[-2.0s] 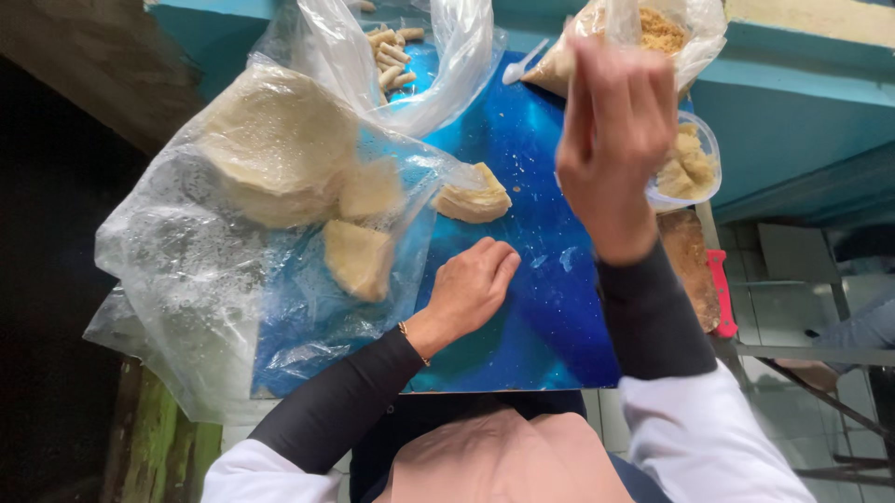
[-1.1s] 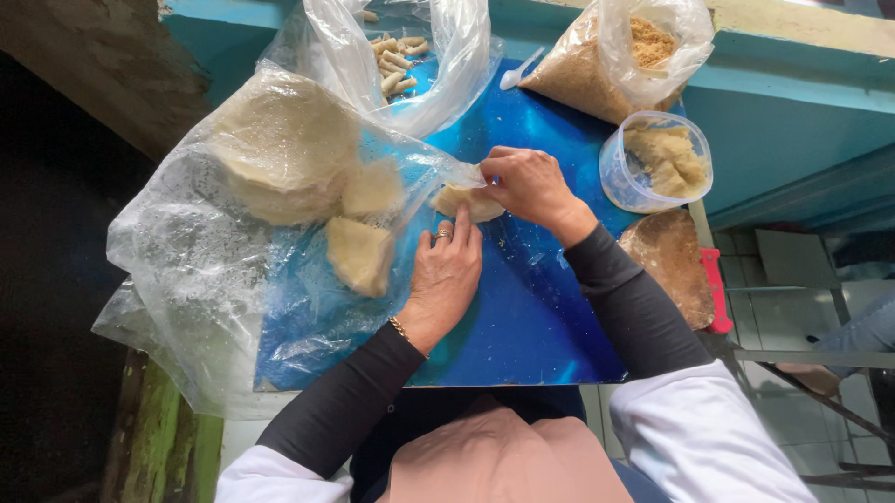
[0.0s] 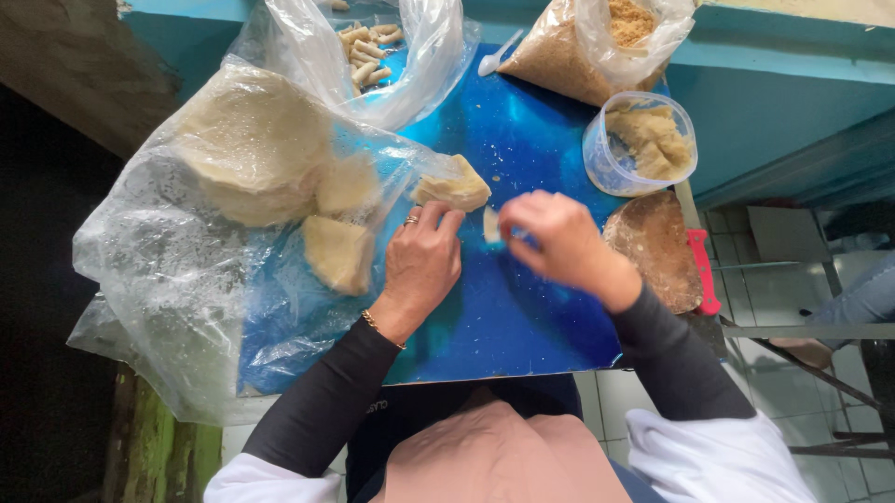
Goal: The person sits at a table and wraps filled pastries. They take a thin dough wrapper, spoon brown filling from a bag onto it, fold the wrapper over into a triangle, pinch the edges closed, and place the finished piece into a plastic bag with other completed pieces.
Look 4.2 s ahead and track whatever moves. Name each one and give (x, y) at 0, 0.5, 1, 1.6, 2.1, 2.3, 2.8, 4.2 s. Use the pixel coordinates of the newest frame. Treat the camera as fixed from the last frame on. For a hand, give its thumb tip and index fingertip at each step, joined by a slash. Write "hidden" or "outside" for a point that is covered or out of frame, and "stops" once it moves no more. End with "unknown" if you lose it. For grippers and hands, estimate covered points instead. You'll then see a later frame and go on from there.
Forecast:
thin triangular dough wrapper: (492, 225) (558, 298) (577, 287) (552, 297) (546, 302) (544, 297) (546, 299) (554, 297)
left hand: (442, 254)/(450, 235) (533, 311)/(531, 309) (551, 300)/(549, 297) (528, 312)/(527, 307) (524, 315)/(525, 309) (522, 314)/(521, 308) (524, 316)/(518, 313) (535, 309)/(530, 308)
right hand: (501, 250)/(501, 243) (643, 266)/(626, 250) (671, 176)/(654, 167) (575, 299)/(550, 280) (573, 298)/(544, 281) (572, 305)/(546, 286) (626, 238)/(651, 207) (726, 96)/(717, 97)

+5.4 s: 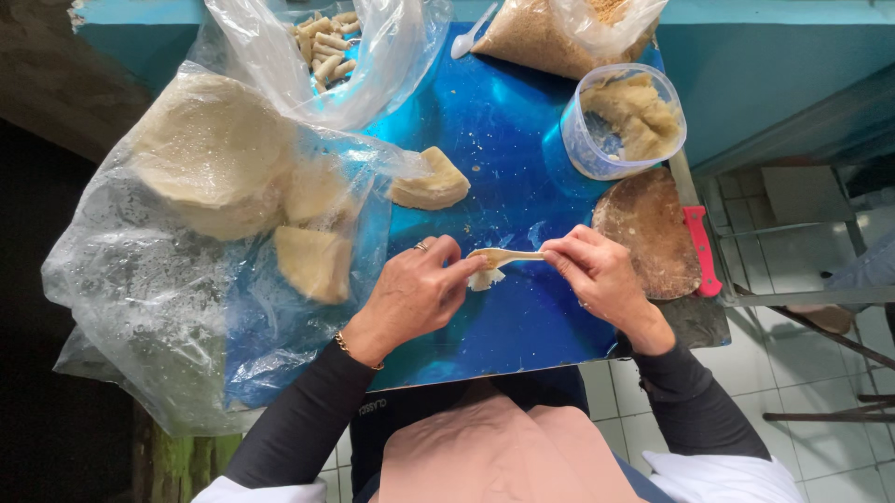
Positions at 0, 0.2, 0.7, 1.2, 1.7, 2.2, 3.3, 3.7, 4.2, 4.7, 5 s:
thin triangular dough wrapper: (485, 275) (490, 273) (495, 271) (465, 260) (458, 275) (479, 272) (480, 269) (486, 267) (482, 270) stops
small pale plastic spoon: (510, 256) (511, 258) (517, 250) outside hidden hidden hidden hidden hidden hidden hidden
left hand: (460, 282)/(483, 259) (464, 287)/(486, 265) (470, 287)/(478, 276) (441, 269)/(437, 265) (432, 292)/(422, 281) (461, 288)/(446, 279) (468, 282)/(459, 271) (482, 296)/(481, 282) (478, 294)/(473, 289) (475, 288)/(473, 282) (475, 280)/(469, 276)
right hand: (550, 255)/(546, 249) (552, 258)/(547, 251) (560, 249)/(556, 242) (690, 6)/(673, 25) (546, 159)/(542, 158) (504, 281)/(510, 274) (495, 285)/(495, 273) (500, 286)/(502, 272) (494, 280)/(498, 275) (485, 289)/(490, 280) (483, 281)/(495, 273)

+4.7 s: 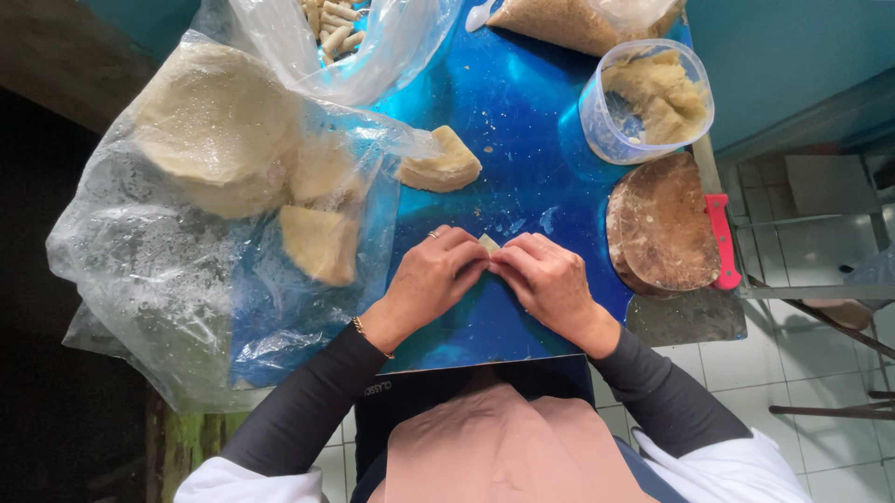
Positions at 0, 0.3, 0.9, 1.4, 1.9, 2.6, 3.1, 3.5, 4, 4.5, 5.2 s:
thin triangular dough wrapper: (488, 249) (486, 248) (476, 245) (476, 245) (474, 244) (465, 223) (429, 226) hidden hidden hidden hidden
thin triangular dough wrapper: hidden hidden hidden hidden hidden hidden hidden (392, 163) (398, 168) (409, 159) (415, 160)
left hand: (482, 265)/(480, 260) (483, 258)/(476, 254) (471, 262)/(467, 256) (468, 256)/(466, 246) (466, 259)/(470, 242) (428, 229)/(440, 218) (418, 228)/(416, 220) (414, 222)/(419, 219) (419, 241)/(414, 225) (415, 230)/(417, 202) (418, 223)/(420, 175)
right hand: (493, 267)/(498, 258) (491, 259)/(503, 251) (480, 253)/(487, 246) (477, 258)/(479, 249) (485, 257)/(480, 244) (467, 243)/(461, 211) (428, 231)/(423, 214) unknown

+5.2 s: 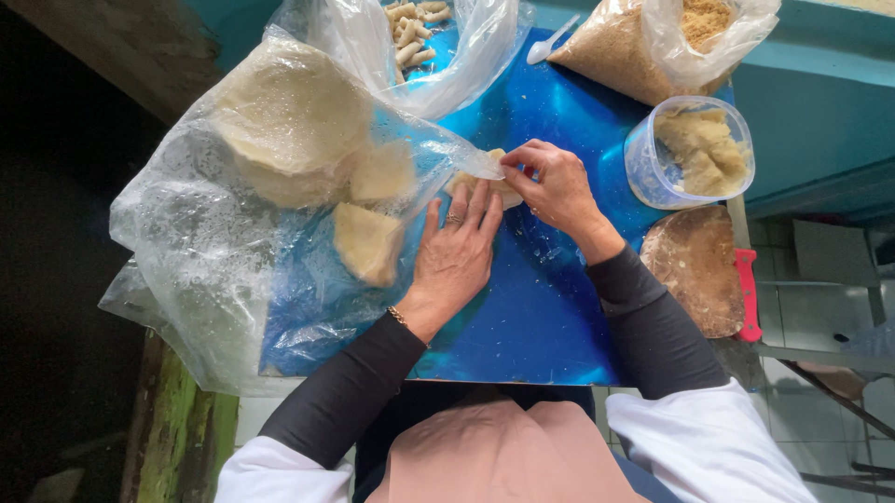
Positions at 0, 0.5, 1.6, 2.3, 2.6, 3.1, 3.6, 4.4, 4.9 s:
thin triangular dough wrapper: (489, 176) (567, 157) (572, 239) (560, 254) (548, 253) stops
left hand: (485, 237)/(496, 192) (483, 243)/(497, 197) (531, 269)/(540, 257) (521, 285)/(528, 272) (515, 285)/(521, 271) (514, 283)/(523, 269) (512, 285)/(518, 273) stops
right hand: (507, 170)/(507, 165) (577, 151)/(568, 150) (702, 173)/(701, 162) (557, 239)/(560, 227) (567, 261)/(543, 233) (588, 237)/(546, 211) (599, 238)/(563, 223) (583, 258)/(541, 232) (651, 189)/(680, 144)

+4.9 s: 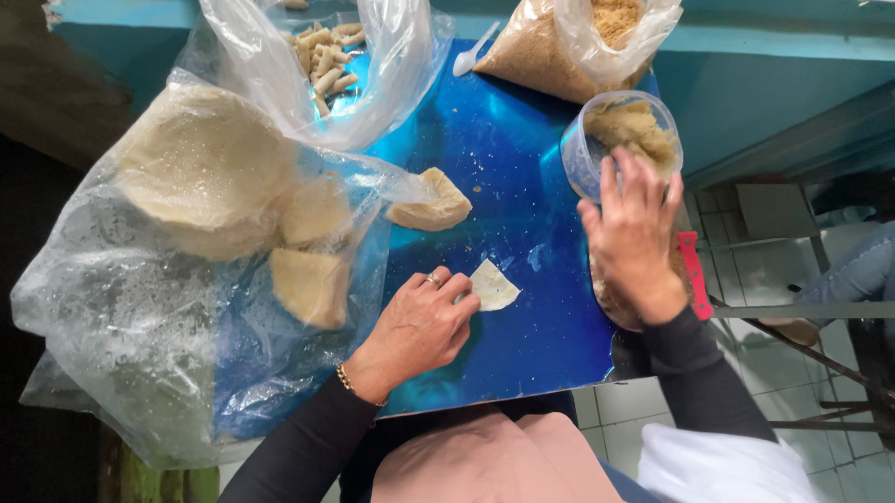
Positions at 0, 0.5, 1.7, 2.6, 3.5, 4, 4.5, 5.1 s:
thin triangular dough wrapper: (492, 286) (494, 275) (502, 263) (503, 266) (509, 299) (509, 295) (504, 292) (487, 289)
small pale plastic spoon: hidden (632, 25) (635, 4) (648, 9) (534, 287) (535, 285) (629, 158) (612, 32)
left hand: (460, 324)/(463, 313) (462, 309)/(467, 299) (470, 295)/(476, 284) (470, 298)/(478, 286) (480, 326)/(508, 289) (481, 329)/(504, 297) (477, 318)/(491, 296) (454, 295)/(444, 286)
right hand: (585, 204)/(606, 159) (628, 38)/(630, 31) (659, 2)/(654, 4) (674, 8)/(662, 19) (557, 288)/(553, 281) (558, 285)/(555, 278) (673, 171)/(654, 183) (603, 98)/(601, 78)

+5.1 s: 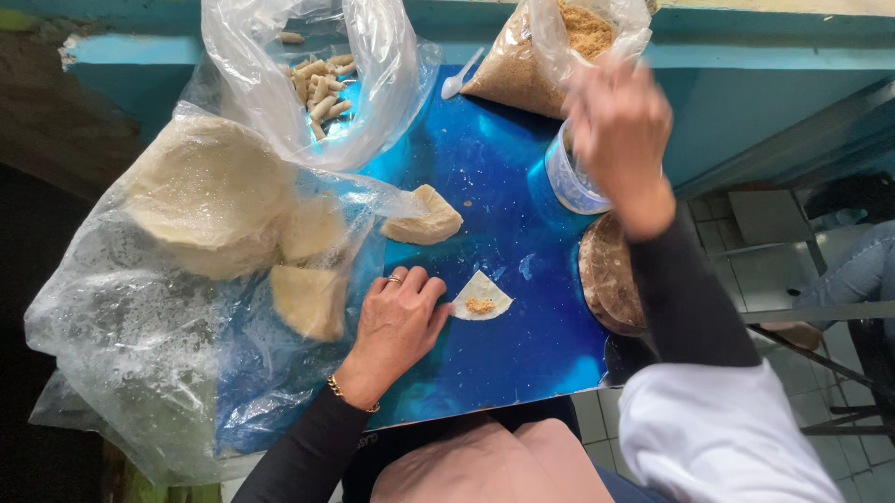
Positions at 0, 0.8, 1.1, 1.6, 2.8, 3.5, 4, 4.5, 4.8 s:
thin triangular dough wrapper: (481, 299) (491, 302) (489, 297) (488, 292) (487, 275) (486, 278) (485, 282) (482, 285) (475, 282)
left hand: (449, 306)/(440, 298) (475, 319)/(470, 310) (480, 326)/(482, 310) (481, 320)/(480, 314) (482, 285)/(478, 285) (482, 297)/(479, 285) (480, 294)/(477, 285) (474, 294)/(474, 284) (464, 279)/(458, 278)
right hand: (579, 119)/(576, 100) (511, 316)/(511, 300) (505, 318)/(506, 304) (495, 318)/(499, 305) (491, 293)/(496, 284) (491, 292)/(495, 282) (491, 297)/(490, 281) (496, 300)/(486, 277) (474, 295)/(466, 270)

